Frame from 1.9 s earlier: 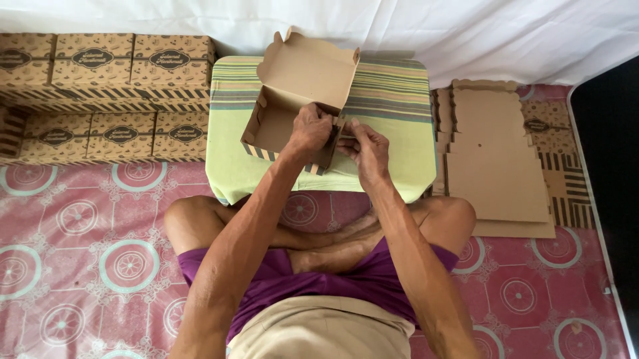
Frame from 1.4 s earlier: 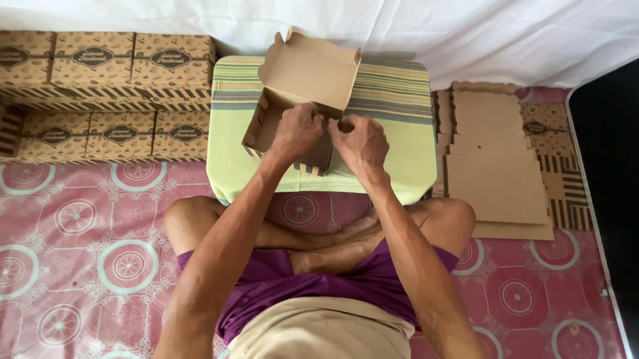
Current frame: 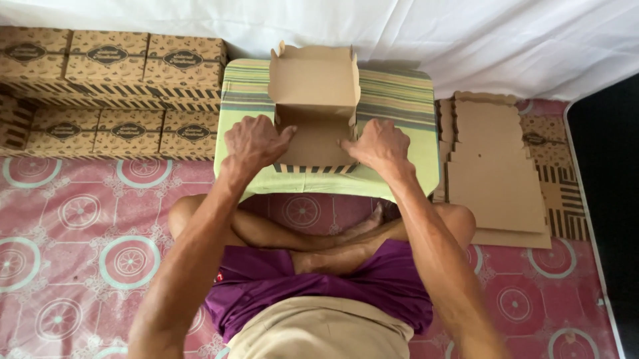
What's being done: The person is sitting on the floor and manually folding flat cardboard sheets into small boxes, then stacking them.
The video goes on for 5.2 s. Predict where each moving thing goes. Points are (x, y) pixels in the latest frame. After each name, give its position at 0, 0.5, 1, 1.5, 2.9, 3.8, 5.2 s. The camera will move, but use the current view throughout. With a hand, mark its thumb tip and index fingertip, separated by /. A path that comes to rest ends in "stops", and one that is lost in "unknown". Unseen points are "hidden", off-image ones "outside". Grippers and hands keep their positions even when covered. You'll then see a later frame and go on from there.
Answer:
printed cardboard box with hinged lid: (315, 113) (315, 112) (316, 113) (322, 124) (322, 125) stops
left hand: (284, 133)/(269, 147) (280, 149)/(268, 156) (283, 152)/(269, 156) (295, 143)/(276, 168) (294, 125)/(292, 103) (274, 118)/(269, 118) (271, 118)/(267, 117)
right hand: (346, 141)/(366, 154) (349, 156)/(364, 165) (355, 161)/(362, 168) (362, 170)/(377, 176) (304, 95)/(311, 76) (288, 113)/(289, 107) (288, 114)/(288, 109)

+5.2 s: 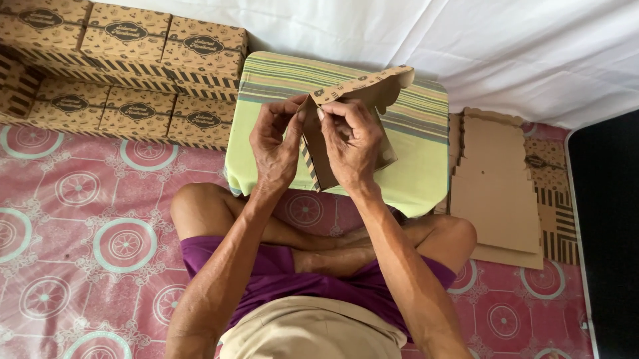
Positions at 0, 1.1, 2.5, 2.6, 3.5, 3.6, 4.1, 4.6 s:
left hand: (304, 113)/(299, 111) (311, 116)/(309, 114) (311, 119)/(309, 118) (313, 120)/(310, 120) (309, 120)/(311, 118) (310, 120)/(312, 118) (310, 119)/(311, 117) (309, 122)/(306, 121)
right hand: (322, 111)/(323, 106) (316, 119)/(319, 116) (318, 122)/(319, 119) (320, 123)/(320, 120) (322, 124)/(324, 121) (322, 121)/(325, 116) (321, 123)/(322, 124) (321, 129)/(321, 125)

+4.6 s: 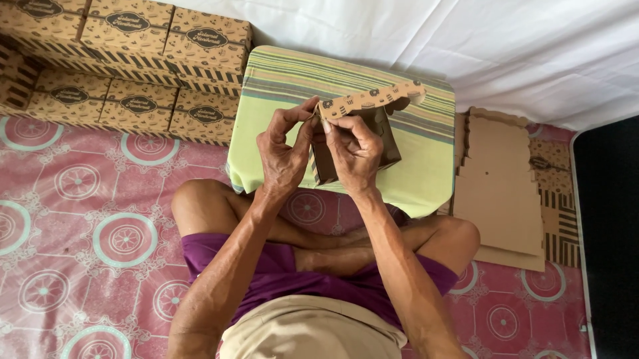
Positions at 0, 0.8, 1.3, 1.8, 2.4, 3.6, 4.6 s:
left hand: (316, 119)/(313, 119) (318, 121)/(319, 119) (320, 123)/(321, 121) (313, 128)/(312, 124) (322, 127)/(313, 114) (304, 125)/(310, 116) (306, 128)/(311, 117)
right hand: (327, 127)/(327, 123) (328, 124)/(332, 121) (326, 127)/(333, 128) (326, 127)/(333, 131) (331, 123)/(337, 129) (320, 122)/(321, 134) (326, 120)/(328, 134)

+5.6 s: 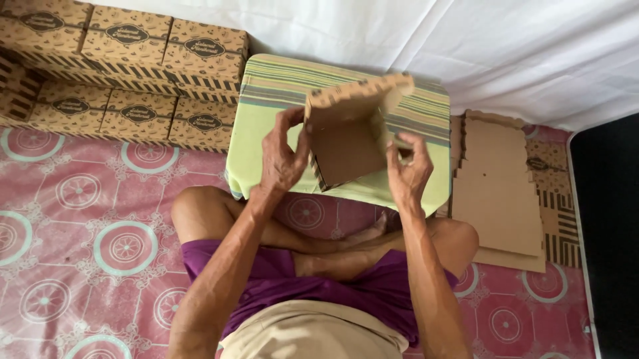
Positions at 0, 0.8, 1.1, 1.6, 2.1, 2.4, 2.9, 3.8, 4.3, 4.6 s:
printed cardboard box with hinged lid: (350, 133) (329, 133) (328, 127) (326, 129) (327, 132) (326, 130) (325, 131) (325, 128) (327, 135) (329, 138)
left hand: (310, 124)/(308, 107) (289, 101)/(285, 81) (343, 143)/(343, 132) (378, 125)/(376, 125) (377, 129)/(376, 132) (371, 131)/(372, 129) (375, 127)/(372, 132) (374, 126)/(370, 128) (350, 135)/(348, 134) (284, 103)/(270, 89)
right hand: (391, 142)/(399, 136) (376, 124)/(391, 113) (392, 122)/(398, 119) (391, 123)/(391, 125) (390, 126)/(391, 123) (385, 126)/(389, 124) (382, 131)/(386, 129) (385, 143)/(385, 124) (380, 131)/(389, 109) (389, 123)/(387, 102)

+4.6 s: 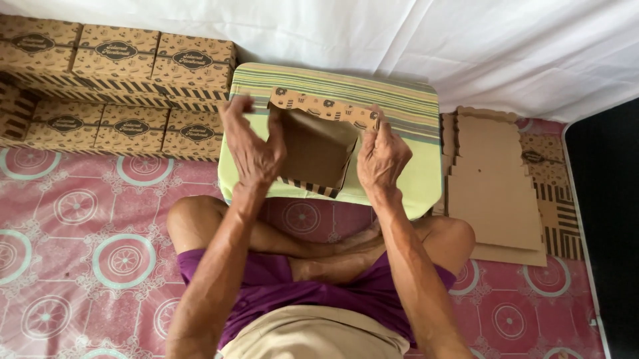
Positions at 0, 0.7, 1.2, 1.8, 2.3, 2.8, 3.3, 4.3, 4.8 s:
left hand: (271, 108)/(256, 94) (273, 98)/(277, 90) (272, 125)/(280, 91) (274, 160)/(285, 139) (275, 178)/(284, 140) (275, 176)/(285, 139) (273, 177)/(276, 138) (315, 174)/(321, 154) (287, 170)/(301, 158)
right hand: (377, 121)/(374, 101) (376, 103)/(376, 97) (374, 140)/(375, 107) (363, 175)/(353, 150) (362, 180)/(351, 152) (362, 183)/(351, 154) (360, 183)/(349, 158) (321, 177)/(317, 160) (348, 180)/(336, 169)

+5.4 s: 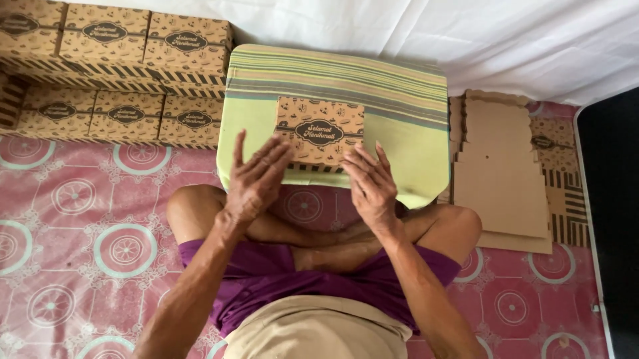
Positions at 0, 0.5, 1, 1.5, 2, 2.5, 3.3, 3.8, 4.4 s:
left hand: (283, 161)/(294, 151) (292, 115)/(283, 93) (328, 109)/(317, 108) (325, 109)/(317, 108) (293, 97)/(289, 89) (287, 112)/(277, 139) (281, 134)/(271, 154) (286, 105)/(279, 125) (306, 138)/(290, 107)
right hand: (348, 169)/(342, 162) (347, 116)/(345, 104) (335, 105)/(331, 106) (334, 109)/(332, 110) (337, 108)/(333, 108) (334, 111)/(330, 109) (335, 113)/(332, 113) (336, 111)/(334, 113) (337, 107)/(333, 103)

